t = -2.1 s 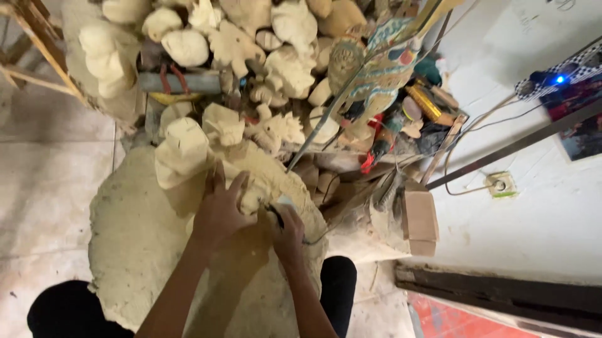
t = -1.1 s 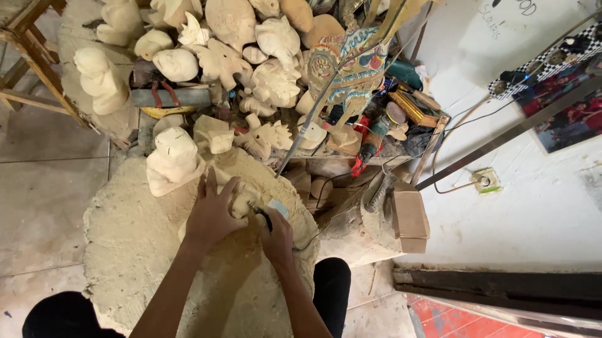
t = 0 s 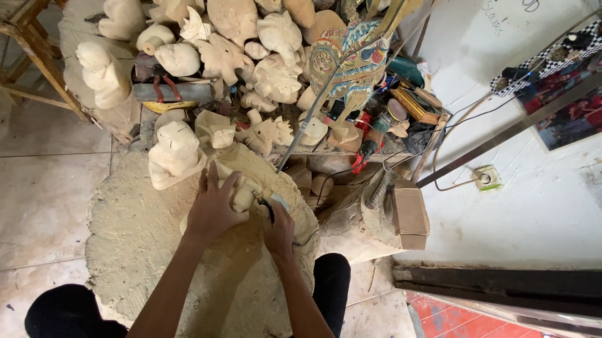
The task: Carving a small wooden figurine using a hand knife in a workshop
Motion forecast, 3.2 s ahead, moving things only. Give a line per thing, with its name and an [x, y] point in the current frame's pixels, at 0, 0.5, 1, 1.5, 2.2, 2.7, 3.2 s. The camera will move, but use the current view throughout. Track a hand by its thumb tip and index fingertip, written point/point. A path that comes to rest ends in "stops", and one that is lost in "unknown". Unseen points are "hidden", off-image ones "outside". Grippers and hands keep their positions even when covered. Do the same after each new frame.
right hand: [263, 204]/[264, 199] [259, 208]/[259, 201] [258, 209]/[259, 213] [265, 203]/[266, 199] [256, 212]/[254, 209] [263, 207]/[263, 209] [258, 215]/[259, 206]

